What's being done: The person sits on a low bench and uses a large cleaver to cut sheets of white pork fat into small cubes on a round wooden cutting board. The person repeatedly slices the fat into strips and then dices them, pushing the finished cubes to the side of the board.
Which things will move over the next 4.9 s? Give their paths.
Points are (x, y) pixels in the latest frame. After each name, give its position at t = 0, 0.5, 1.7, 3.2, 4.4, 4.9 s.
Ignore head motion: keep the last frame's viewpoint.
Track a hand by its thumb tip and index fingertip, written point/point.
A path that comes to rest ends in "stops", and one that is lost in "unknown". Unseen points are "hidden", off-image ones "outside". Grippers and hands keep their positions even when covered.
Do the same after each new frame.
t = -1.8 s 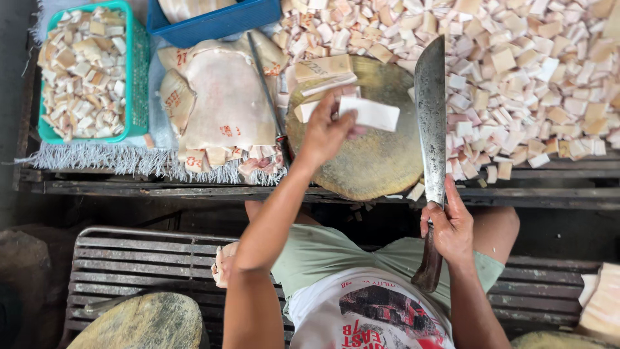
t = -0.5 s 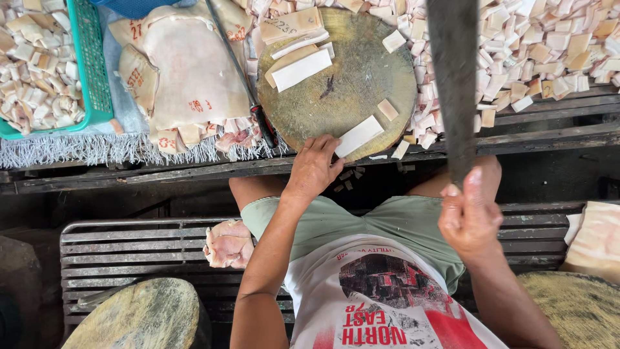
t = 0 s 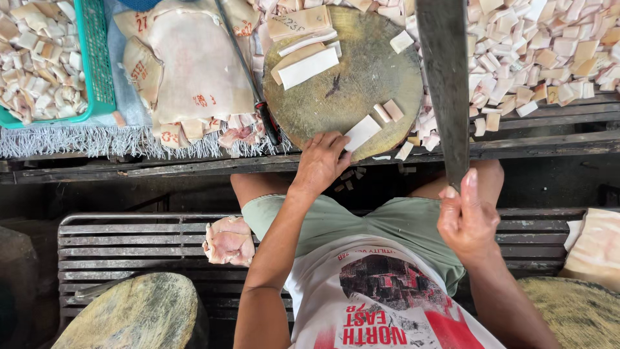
large steel cleaver: (448, 97) (439, 101) (354, 156) (413, 103) (436, 100) (380, 125)
white pork fat strip: (309, 68) (309, 68) (307, 67) (382, 136) (370, 136) hidden
left hand: (348, 155)/(347, 140) (348, 154)/(347, 139) (290, 90)/(280, 67) (356, 155)/(351, 130) (365, 156)/(355, 138) (317, 114)/(311, 102)
right hand: (451, 193)/(467, 169) (447, 198)/(463, 171) (413, 214)/(405, 185) (450, 192)/(456, 163) (442, 201)/(452, 180) (428, 206)/(430, 174)

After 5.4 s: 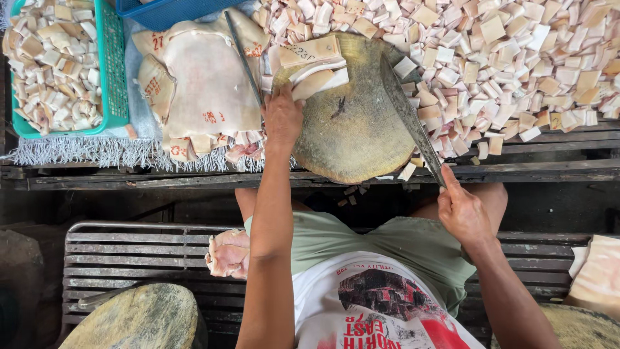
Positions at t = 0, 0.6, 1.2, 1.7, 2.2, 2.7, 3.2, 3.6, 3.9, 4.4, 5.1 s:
large steel cleaver: (412, 124) (424, 122) (393, 137) (385, 141) (374, 145) (368, 147) (362, 152) (359, 161) (405, 115) (432, 105) (443, 108)
tan-skinned pork fat strip: (312, 83) (375, 148) (369, 155) (364, 158) (360, 158) (356, 158) (352, 161) hidden hidden hidden hidden
white pork fat strip: (318, 69) (318, 69) (318, 69) (318, 69) (318, 69) (318, 69) (318, 69) (318, 69) (318, 69) (343, 75) (399, 150)
left hand: (301, 104)/(289, 86) (350, 167)/(361, 156) (347, 177)/(351, 166) (345, 176)/(350, 168) (344, 176)/(351, 165) (347, 174)/(351, 163) (346, 174)/(347, 167) (302, 132)/(301, 128) (311, 102)/(301, 77) (320, 97)/(309, 81) (371, 166)/(370, 147)
right hand: (443, 194)/(447, 166) (447, 195)/(453, 166) (432, 216)/(431, 185) (426, 215)/(423, 184) (420, 215)/(416, 186) (415, 222)/(409, 189) (411, 224)/(406, 196) (421, 231)/(414, 201) (446, 190)/(444, 163) (456, 175)/(461, 147) (462, 185)/(471, 156)

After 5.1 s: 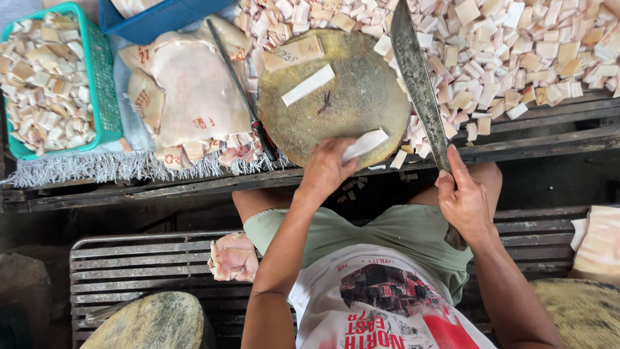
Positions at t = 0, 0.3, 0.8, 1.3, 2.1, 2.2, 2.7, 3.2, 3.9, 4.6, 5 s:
large steel cleaver: (421, 97) (489, 108) (427, 106) (421, 105) (357, 145) (366, 140) (363, 152) (402, 118) (380, 127) (420, 107) (373, 134)
white pork fat strip: (363, 145) (360, 148) (357, 151) (354, 152) (349, 153) (348, 151) hidden hidden hidden hidden hidden
white pork fat strip: (308, 85) (308, 85) (308, 85) (308, 85) (308, 85) (308, 85) (291, 86) (345, 121) (349, 159) (346, 159) (339, 160)
left hand: (356, 160)/(353, 142) (343, 174)/(343, 158) (332, 178)/(338, 163) (333, 175)/(342, 160) (334, 171)/(342, 158) (335, 170)/(340, 159) (295, 101)/(283, 79) (339, 146)/(340, 128) (346, 176)/(343, 156) (354, 168)/(347, 152) (348, 168)/(342, 159)
right hand: (447, 173)/(453, 144) (467, 194)/(489, 175) (453, 205)/(462, 180) (448, 204)/(459, 176) (411, 214)/(405, 186) (416, 210)/(414, 182) (419, 211)/(413, 184) (436, 186)/(436, 157) (427, 207)/(423, 178) (448, 206)/(459, 180) (422, 209)/(419, 181)

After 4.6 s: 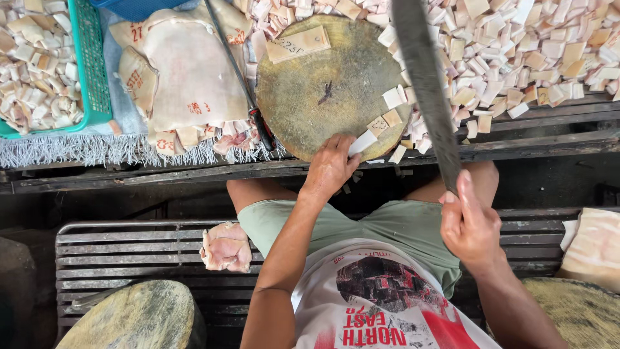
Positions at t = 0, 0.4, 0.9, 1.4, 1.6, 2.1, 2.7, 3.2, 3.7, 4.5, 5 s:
large steel cleaver: (429, 97) (379, 124) (384, 138) (395, 100) (397, 99) (400, 100) (400, 100) (409, 102) (447, 90) (396, 110) (387, 116)
pork fat strip with inked numbers: (297, 45) (297, 45) (297, 45) (309, 49) (324, 61) (340, 89) (343, 106) (373, 136) (371, 138) (361, 138) (359, 137)
white pork fat strip: hidden hidden hidden hidden (322, 58) (337, 84) (304, 78) stops
left hand: (357, 157)/(351, 141) (352, 157)/(346, 148) (299, 71)/(288, 39) (297, 68)/(287, 44) (313, 80)/(309, 67) (325, 109)/(327, 86) (352, 119)/(332, 103) (370, 154)/(365, 123) (342, 167)/(348, 150) (337, 163)/(349, 146) (340, 158)/(350, 142)
right hand: (451, 199)/(464, 173) (424, 201)/(423, 173) (432, 198)/(428, 172) (438, 171)/(438, 145) (438, 170)/(438, 142) (439, 170)/(438, 141) (438, 170)/(438, 141) (435, 175)/(438, 148) (451, 192)/(465, 166) (438, 197)/(440, 164) (430, 199)/(428, 169)

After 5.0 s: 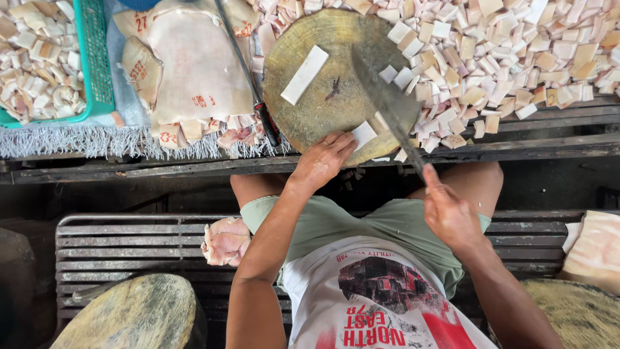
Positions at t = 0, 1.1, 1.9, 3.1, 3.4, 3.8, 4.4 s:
large steel cleaver: (389, 116) (384, 122) (407, 113) (389, 112) (432, 93) (454, 93) (425, 96)
white pork fat strip: (304, 75) (304, 75) (368, 121) (371, 143) (374, 141) (373, 141) (369, 142)
left hand: (341, 158)/(352, 142) (313, 122)/(312, 109) (356, 140)/(358, 118) (358, 170)/(357, 158) (362, 165)/(360, 154) (365, 161)/(364, 152) (364, 159)/(360, 153)
right hand: (431, 200)/(430, 170) (425, 204)/(428, 175) (441, 186)/(444, 154) (431, 199)/(432, 167) (444, 191)/(460, 168) (463, 198)/(481, 174) (442, 205)/(453, 180)

